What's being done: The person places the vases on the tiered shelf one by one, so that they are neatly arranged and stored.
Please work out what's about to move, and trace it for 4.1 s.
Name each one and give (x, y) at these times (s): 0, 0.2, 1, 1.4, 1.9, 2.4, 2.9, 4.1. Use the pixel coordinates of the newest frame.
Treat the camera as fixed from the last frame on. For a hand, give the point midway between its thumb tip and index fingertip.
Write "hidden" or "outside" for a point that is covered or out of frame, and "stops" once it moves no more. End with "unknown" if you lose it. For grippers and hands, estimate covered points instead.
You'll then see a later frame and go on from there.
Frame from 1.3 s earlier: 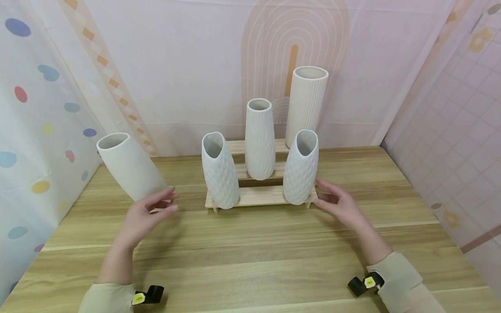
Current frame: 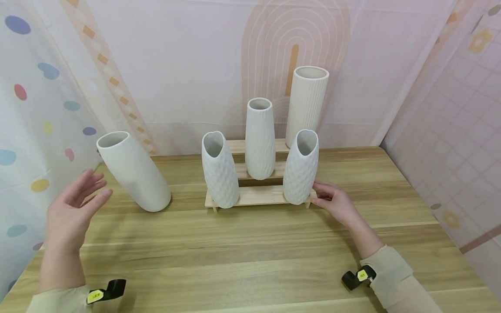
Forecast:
smooth white ceramic vase: (135, 172) (135, 172) (136, 172) (135, 172) (135, 172) (136, 171) (131, 151) (198, 97)
left hand: (94, 181) (99, 175) (121, 165) (123, 164) (125, 166) (127, 164) (123, 146) (188, 98)

